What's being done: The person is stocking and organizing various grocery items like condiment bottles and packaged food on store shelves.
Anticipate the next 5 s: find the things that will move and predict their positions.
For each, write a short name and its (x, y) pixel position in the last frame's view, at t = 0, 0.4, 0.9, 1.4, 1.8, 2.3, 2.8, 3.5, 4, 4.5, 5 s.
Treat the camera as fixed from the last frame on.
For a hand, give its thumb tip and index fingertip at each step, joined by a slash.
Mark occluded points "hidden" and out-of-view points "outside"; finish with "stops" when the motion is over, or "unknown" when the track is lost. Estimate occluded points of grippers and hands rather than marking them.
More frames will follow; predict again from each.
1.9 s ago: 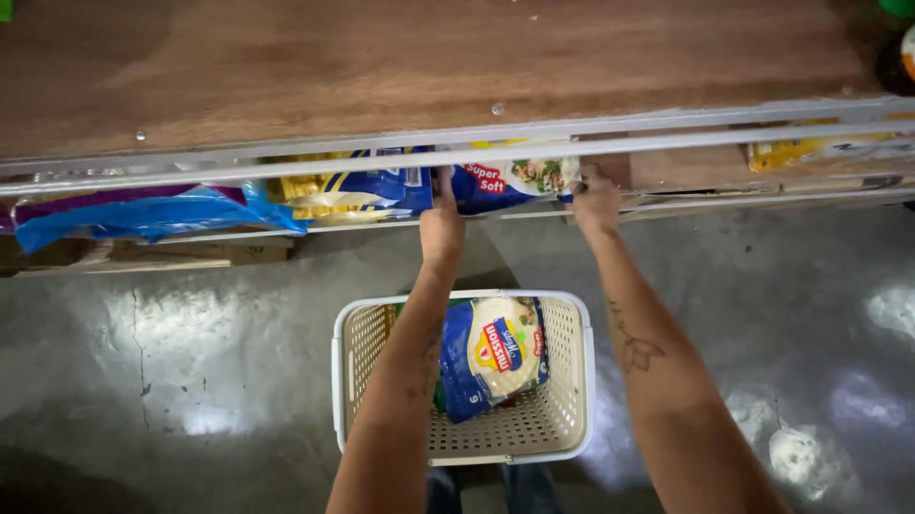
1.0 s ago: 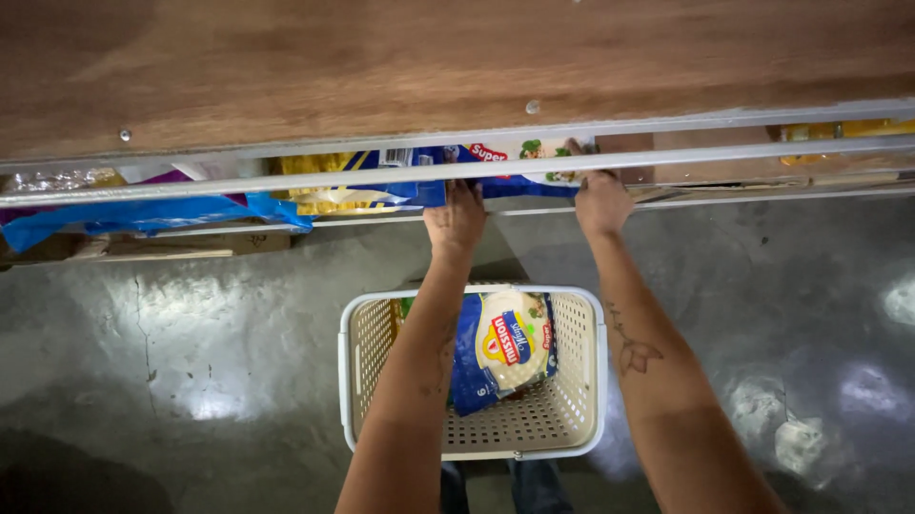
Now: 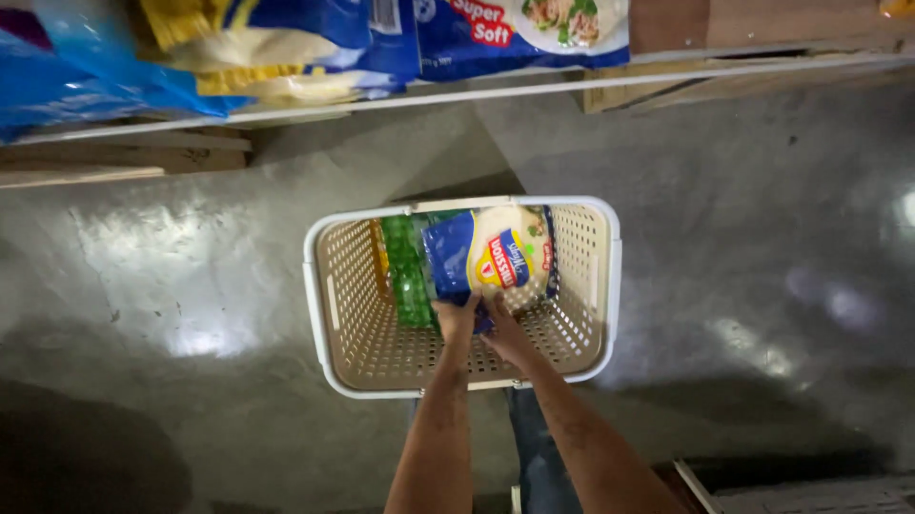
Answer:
blue Mission wraps pack: (492, 261) (492, 254) (643, 369) hidden hidden hidden hidden hidden hidden hidden hidden
left hand: (478, 291)/(443, 294) (467, 278)/(448, 276) (545, 393)/(562, 376) unknown
right hand: (481, 338)/(488, 295) (493, 322)/(489, 299) (608, 366)/(670, 287) outside unknown

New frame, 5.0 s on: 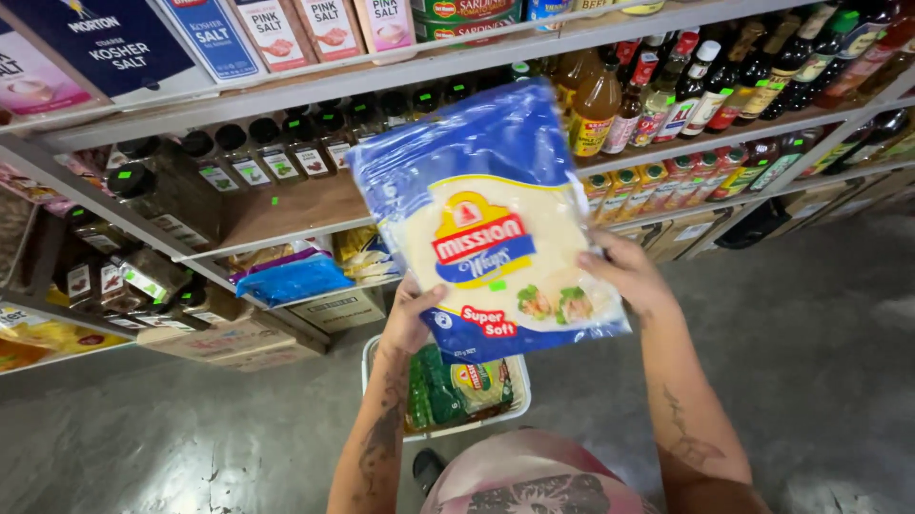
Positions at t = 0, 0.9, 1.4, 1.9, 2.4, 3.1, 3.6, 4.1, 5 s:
blue Mission wraps pack: (483, 231) (521, 245) (543, 264) (518, 341) (513, 275) (477, 225) (474, 222) (461, 230) (461, 230)
dark green Mission wraps pack: (470, 383) (470, 383) (470, 383) (470, 383) (470, 383) (470, 383) (470, 383) (484, 371) (476, 352)
left hand: (443, 286)/(447, 260) (468, 272)/(472, 251) (474, 322)/(476, 306) (492, 371)/(484, 357) (488, 315)/(473, 289) (454, 241)/(446, 227) (460, 246)/(461, 233) (464, 394)/(443, 396) (488, 371)/(485, 364)
right hand: (575, 257)/(569, 236) (578, 270)/(572, 243) (594, 272)/(594, 253) (569, 362)/(563, 342) (559, 316)/(560, 296) (503, 229)/(505, 221) (501, 231)/(508, 221) (480, 404)/(479, 373) (515, 375)/(517, 364)

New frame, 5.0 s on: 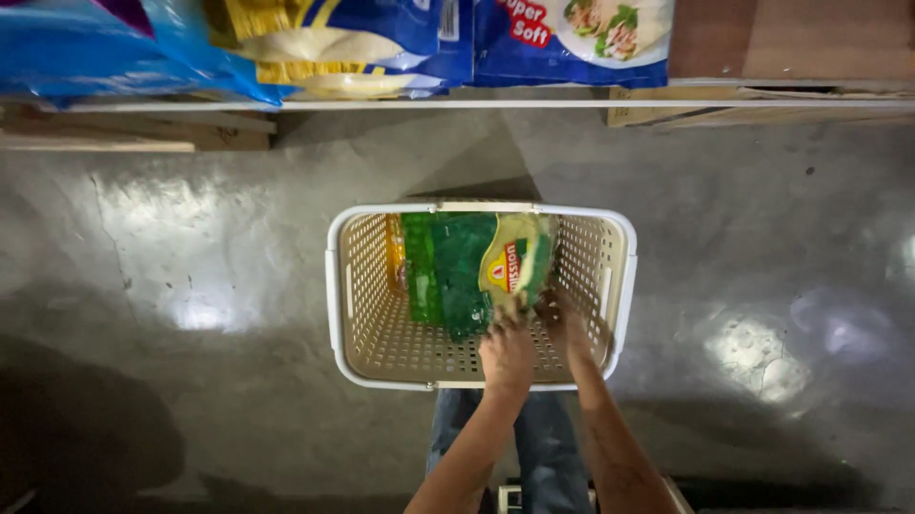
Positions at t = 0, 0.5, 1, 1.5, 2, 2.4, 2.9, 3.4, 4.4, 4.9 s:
dark green Mission wraps pack: (493, 270) (603, 393) (614, 383) (628, 352) (612, 349) (746, 244) outside outside (688, 29) (688, 29)
dark green Mission wraps pack: hidden (574, 348) (574, 348) (574, 348) (574, 348) (574, 348) (574, 348) (574, 348) (516, 294) (644, 457)
left hand: (515, 331)/(512, 316) (573, 436)/(572, 425) (493, 353)/(507, 335) (525, 368)/(527, 334) (531, 369)/(529, 338) (570, 330)/(561, 281) (528, 47)/outside (511, 86)/(507, 54) (462, 319)/(459, 322) (570, 479)/(583, 471)
right hand: (543, 308)/(548, 287) (620, 331)/(600, 311) (659, 373)/(671, 339) (660, 394)/(660, 376) (666, 379)/(673, 363) (729, 335)/(736, 323) (664, 23)/outside (634, 53)/(650, 31) (497, 360)/(500, 327) (606, 351)/(623, 321)

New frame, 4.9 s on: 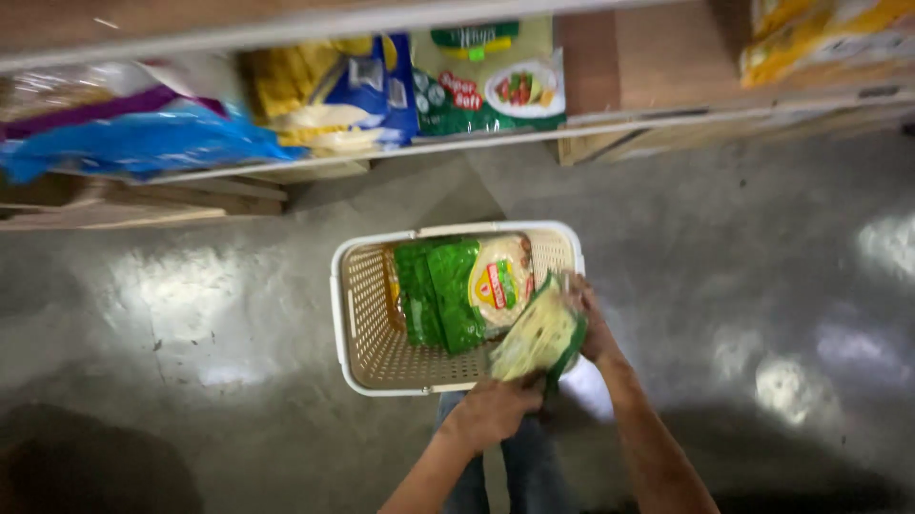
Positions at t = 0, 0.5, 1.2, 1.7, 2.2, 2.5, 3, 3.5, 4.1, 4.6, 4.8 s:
dark green Mission wraps pack: (540, 338) (534, 406) (519, 350) (539, 272) (550, 73) (506, 73) (503, 82) (480, 84) stops
light green Mission wraps pack: (483, 288) (483, 288) (483, 288) (483, 288) (483, 288) (483, 288) (483, 288) (483, 288) (452, 252) (446, 238) (446, 238)
dark green Mission wraps pack: hidden hidden hidden hidden hidden hidden hidden hidden (466, 304) (496, 292) (507, 355)
left hand: (523, 407)/(535, 402) (442, 398)/(486, 391) (468, 366)/(467, 359) (493, 309)/(481, 310) (492, 87)/(474, 47) (462, 77)/(449, 56) (472, 88)/(457, 77) (448, 265)/(443, 253) (471, 307)/(454, 298) (517, 355)/(509, 348) (485, 351)/(483, 342)
right hand: (551, 320)/(555, 290) (579, 370)/(581, 350) (563, 359)/(564, 349) (593, 340)/(594, 321) (594, 101)/(603, 85) (546, 74)/(559, 61) (542, 71)/(564, 61) (478, 274)/(473, 255) (473, 288)/(474, 277) (533, 268)/(532, 236) (549, 305)/(538, 275)

